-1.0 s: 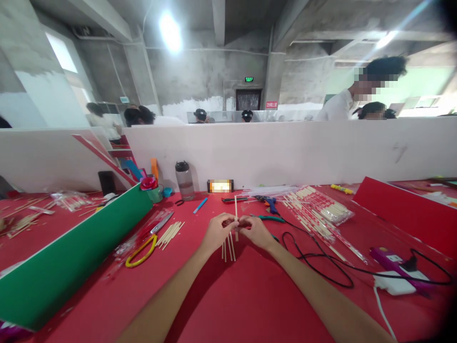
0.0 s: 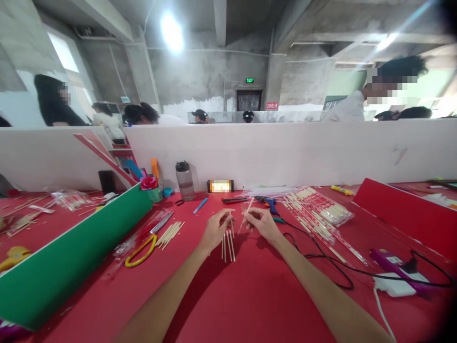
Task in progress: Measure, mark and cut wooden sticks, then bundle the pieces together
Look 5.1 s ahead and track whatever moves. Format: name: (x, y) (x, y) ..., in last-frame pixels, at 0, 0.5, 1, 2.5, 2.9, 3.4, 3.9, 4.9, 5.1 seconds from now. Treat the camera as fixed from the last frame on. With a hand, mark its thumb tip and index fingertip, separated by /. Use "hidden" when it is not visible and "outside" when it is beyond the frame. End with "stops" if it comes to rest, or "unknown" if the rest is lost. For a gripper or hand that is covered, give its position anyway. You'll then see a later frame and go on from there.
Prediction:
blue pen: (201, 205) (201, 205) (201, 205) (201, 205) (201, 205) (201, 205) (201, 205) (210, 214) (210, 216)
left hand: (233, 217)/(236, 212) (240, 226)/(241, 217) (242, 229)/(239, 217) (245, 228)/(245, 233) (245, 227)/(244, 234) (245, 227)/(244, 235) (244, 226)/(245, 235) (202, 219)/(200, 220) (201, 220)/(203, 217)
right hand: (245, 216)/(244, 217) (242, 218)/(240, 220) (241, 222)/(238, 222) (244, 218)/(243, 219) (244, 218)/(242, 219) (243, 216)/(242, 220) (242, 217)/(240, 221) (239, 222)/(240, 226) (239, 223)/(240, 226)

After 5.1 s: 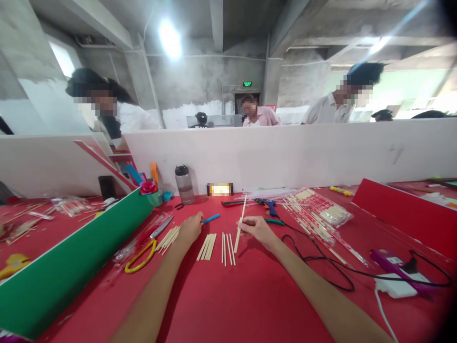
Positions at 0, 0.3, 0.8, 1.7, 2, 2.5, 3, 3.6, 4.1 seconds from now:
long wooden stick: (241, 223) (240, 223) (239, 224) (240, 222) (247, 214) stops
blue pen: (210, 219) (212, 216) (220, 215) (238, 223) (244, 217) (243, 219) (245, 215) stops
left hand: (201, 224)/(203, 220) (202, 223)/(206, 220) (218, 219)/(216, 221) (235, 229)/(235, 230) (219, 225)/(222, 224) (214, 226)/(221, 224) (238, 231)/(237, 234) (240, 233)/(237, 239) (241, 226)/(244, 239)
right hand: (238, 225)/(239, 228) (238, 226)/(240, 230) (237, 228)/(239, 232) (239, 223)/(237, 225) (246, 217)/(245, 219) (244, 218)/(243, 220) (248, 213)/(247, 214) (247, 213)/(247, 216) (244, 214)/(243, 216)

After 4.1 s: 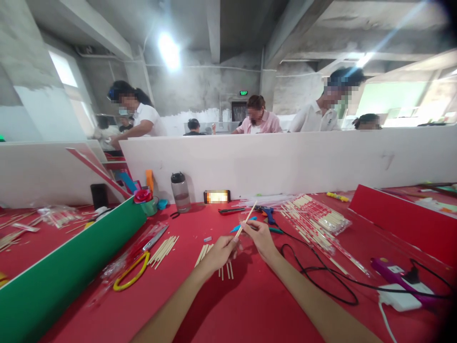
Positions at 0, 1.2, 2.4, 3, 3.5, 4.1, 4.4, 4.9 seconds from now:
long wooden stick: (244, 224) (238, 234) (237, 233) (238, 229) (231, 231) stops
blue pen: (243, 225) (241, 227) (241, 226) (241, 226) (258, 214) (255, 224) (258, 222) (256, 226)
left hand: (239, 237)/(242, 251) (239, 236)/(244, 249) (239, 233)/(243, 247) (238, 234)/(238, 248) (234, 232)/(237, 239) (235, 233)/(236, 238) (237, 233)/(239, 239) (238, 233)/(242, 234)
right hand: (242, 224)/(241, 226) (238, 228)/(238, 233) (238, 226)/(237, 234) (236, 227)/(235, 233) (259, 212)/(268, 201) (249, 220)/(245, 221) (245, 223)/(248, 224) (242, 224)/(245, 226)

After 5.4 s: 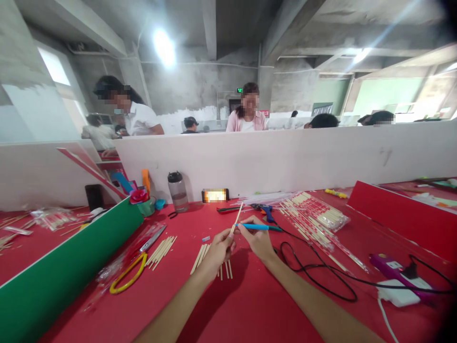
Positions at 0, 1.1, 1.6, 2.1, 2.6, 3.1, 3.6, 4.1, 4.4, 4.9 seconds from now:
long wooden stick: (233, 229) (233, 229) (233, 229) (233, 229) (223, 225) (221, 228) (228, 233) (233, 235) (234, 235) (249, 246)
blue pen: (255, 227) (253, 227) (254, 227) (254, 227) (246, 239) (239, 256) stops
left hand: (237, 232)/(241, 232) (238, 232)/(241, 233) (238, 232)/(241, 233) (238, 232)/(241, 234) (227, 227)/(231, 229) (225, 227)/(227, 230) (235, 235)/(236, 237) (238, 241)/(234, 250) (237, 241)/(231, 251) (175, 238)/(173, 237)
right hand: (240, 225)/(243, 227) (240, 226)/(242, 228) (240, 226)/(243, 228) (240, 225)/(243, 228) (240, 234)/(234, 231) (245, 247)/(235, 245) (234, 235)/(232, 236) (232, 235)/(235, 240) (233, 234)/(234, 238) (250, 245)/(249, 245)

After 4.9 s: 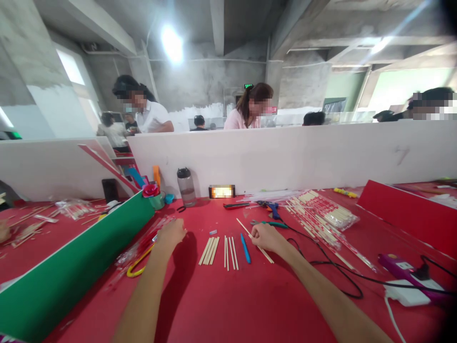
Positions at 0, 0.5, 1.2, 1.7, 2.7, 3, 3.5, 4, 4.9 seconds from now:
short wooden stick: hidden hidden hidden hidden hidden hidden hidden (218, 230) (241, 236)
left hand: (185, 229)/(182, 229) (179, 238)/(177, 236) (202, 252)/(203, 249) (202, 248)/(205, 239) (206, 251)/(209, 240) (207, 250)/(209, 239) (204, 252)/(205, 250) (219, 236)/(219, 234) (208, 244)/(204, 247)
right hand: (256, 239)/(255, 239) (255, 244)/(253, 236) (251, 234)/(249, 231) (250, 233)/(249, 232) (248, 237)/(247, 235) (247, 237)/(246, 236) (248, 236)/(247, 235) (240, 233)/(240, 235) (239, 228)/(241, 230)

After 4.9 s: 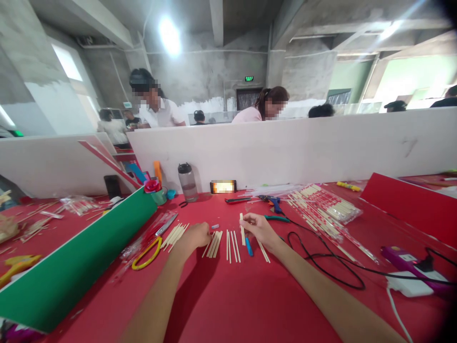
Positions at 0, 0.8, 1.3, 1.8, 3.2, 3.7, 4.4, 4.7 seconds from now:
green-handled cutting pliers: (276, 219) (276, 219) (276, 219) (276, 219) (276, 219) (276, 219) (264, 220) (263, 213)
short wooden stick: (242, 230) (240, 230) (241, 229) (242, 229) (242, 229) (233, 231) (199, 239) (199, 239)
short wooden stick: hidden (235, 227) (239, 229) (240, 229) (240, 229) (231, 231) (198, 231) (206, 216)
left hand: (210, 238)/(206, 241) (238, 225)/(237, 223) (241, 226)/(240, 220) (243, 227)/(242, 219) (244, 228)/(242, 220) (233, 231)/(231, 226) (195, 234)/(197, 232) (207, 218)/(207, 219)
right hand: (240, 222)/(243, 224) (240, 223)/(242, 224) (241, 223)/(241, 223) (241, 223)/(240, 222) (240, 222)/(243, 222) (239, 224)/(242, 220) (265, 229)/(267, 218) (264, 214)/(265, 213)

